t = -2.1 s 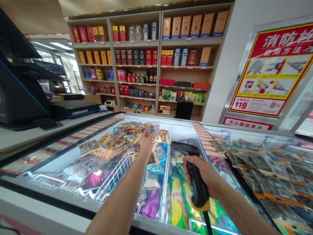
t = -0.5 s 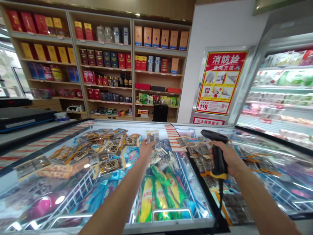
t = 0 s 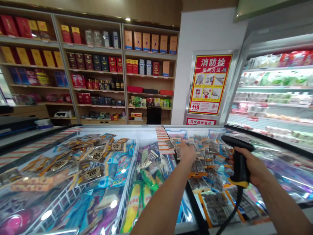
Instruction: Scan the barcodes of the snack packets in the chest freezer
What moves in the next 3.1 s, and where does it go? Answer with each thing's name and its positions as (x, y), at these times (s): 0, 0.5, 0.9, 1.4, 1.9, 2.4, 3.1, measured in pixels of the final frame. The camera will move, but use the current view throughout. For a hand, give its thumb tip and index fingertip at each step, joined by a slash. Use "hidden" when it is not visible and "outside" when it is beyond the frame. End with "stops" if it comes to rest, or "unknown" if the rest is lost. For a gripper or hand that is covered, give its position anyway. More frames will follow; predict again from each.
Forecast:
black and yellow barcode scanner: (240, 160) (211, 152) (162, 151) (155, 162) (143, 168) (149, 165) (142, 167)
clear and orange snack packet: (118, 146) (118, 146) (118, 146) (116, 146) (120, 149) (128, 161) (126, 157)
right hand: (232, 150)/(234, 152) (205, 144)/(206, 145) (159, 143)/(160, 146) (151, 152)/(150, 155) (138, 159)/(139, 166) (143, 156)/(143, 159) (137, 157)/(138, 164)

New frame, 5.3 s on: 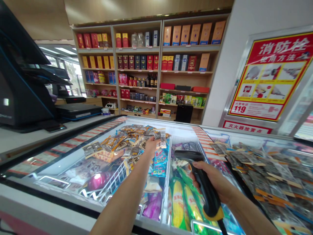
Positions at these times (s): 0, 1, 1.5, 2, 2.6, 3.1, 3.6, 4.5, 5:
black and yellow barcode scanner: (202, 179) (201, 179) (203, 180) (205, 180) (225, 168) (304, 172) outside (205, 159) (203, 164)
clear and orange snack packet: hidden (160, 138) hidden hidden (167, 139) (218, 160) (236, 153) hidden hidden
right hand: (193, 164)/(192, 171) (192, 163)/(191, 171) (194, 163)/(193, 174) (196, 163)/(195, 174) (218, 151)/(216, 160) (291, 154)/(290, 162) outside (196, 147)/(198, 154) (194, 151)/(197, 159)

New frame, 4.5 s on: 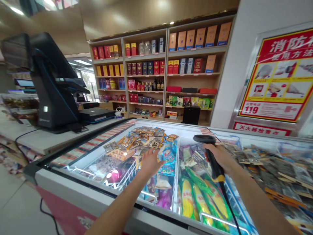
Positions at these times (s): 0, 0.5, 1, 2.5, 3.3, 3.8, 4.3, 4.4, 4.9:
black and yellow barcode scanner: (211, 157) (210, 161) (214, 162) (214, 162) (207, 170) (207, 171) (212, 173) stops
clear and orange snack packet: hidden (164, 156) (171, 142) (177, 150) (167, 140) stops
left hand: (163, 161)/(159, 151) (168, 159)/(166, 159) (168, 142)/(171, 144) (175, 148)/(174, 146) (166, 139)/(165, 135) (166, 139)/(164, 134) stops
right hand: (203, 146)/(205, 152) (201, 150)/(204, 156) (207, 150)/(208, 156) (208, 149)/(207, 155) (199, 156)/(199, 165) (199, 157)/(199, 165) (200, 159)/(204, 170) stops

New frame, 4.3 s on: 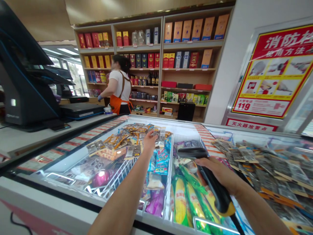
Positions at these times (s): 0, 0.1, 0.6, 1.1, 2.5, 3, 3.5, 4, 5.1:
black and yellow barcode scanner: (208, 176) (208, 176) (206, 176) (199, 137) (206, 155) (283, 163) (293, 167) (226, 156) (194, 164)
clear and orange snack packet: (159, 137) (159, 137) (159, 137) (158, 132) (155, 133) (202, 148) (220, 148) hidden hidden
clear and orange snack packet: hidden hidden hidden hidden hidden hidden hidden (149, 139) (158, 135)
left hand: (158, 135)/(155, 130) (158, 135)/(155, 130) (158, 135)/(155, 130) (157, 131)/(154, 128) (155, 131)/(154, 130) (202, 148)/(200, 143) (216, 151)/(204, 141) (159, 148)/(155, 138) (158, 136)/(158, 134)
right hand: (195, 160)/(199, 172) (195, 161)/(199, 172) (194, 161)/(198, 174) (196, 130)/(195, 129) (198, 145)/(201, 153) (270, 148)/(273, 156) (277, 152)/(280, 159) (216, 144)/(219, 151) (187, 151)/(187, 157)

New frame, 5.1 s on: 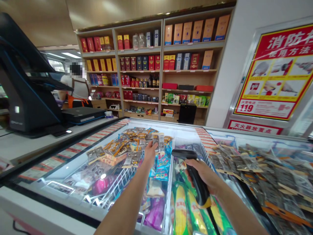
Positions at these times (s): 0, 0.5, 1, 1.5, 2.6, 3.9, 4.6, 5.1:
black and yellow barcode scanner: (194, 174) (195, 178) (196, 179) (197, 178) (297, 177) hidden (214, 173) (207, 174)
clear and orange snack packet: (158, 142) (156, 141) (155, 140) (155, 140) (211, 156) hidden hidden hidden
clear and orange snack packet: hidden hidden hidden hidden hidden hidden (169, 159) (151, 145)
left hand: (158, 143)/(158, 140) (156, 142)/(155, 138) (155, 142)/(155, 138) (155, 142)/(155, 139) (209, 156)/(208, 150) (162, 154)/(164, 154) (171, 159)/(163, 151) (154, 147)/(153, 147)
right hand: (186, 160)/(187, 167) (186, 163)/(186, 170) (187, 163)/(188, 171) (189, 163)/(189, 173) (282, 160)/(285, 168) unknown

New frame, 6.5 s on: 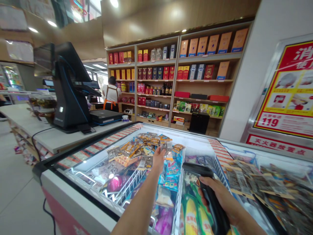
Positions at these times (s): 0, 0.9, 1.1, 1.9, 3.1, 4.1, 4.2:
black and yellow barcode scanner: (207, 193) (207, 195) (207, 196) (207, 198) (212, 199) (209, 198) (209, 197)
right hand: (199, 178)/(199, 188) (198, 179)/(199, 193) (198, 180)/(200, 198) (197, 181)/(198, 191) (202, 181)/(202, 190) stops

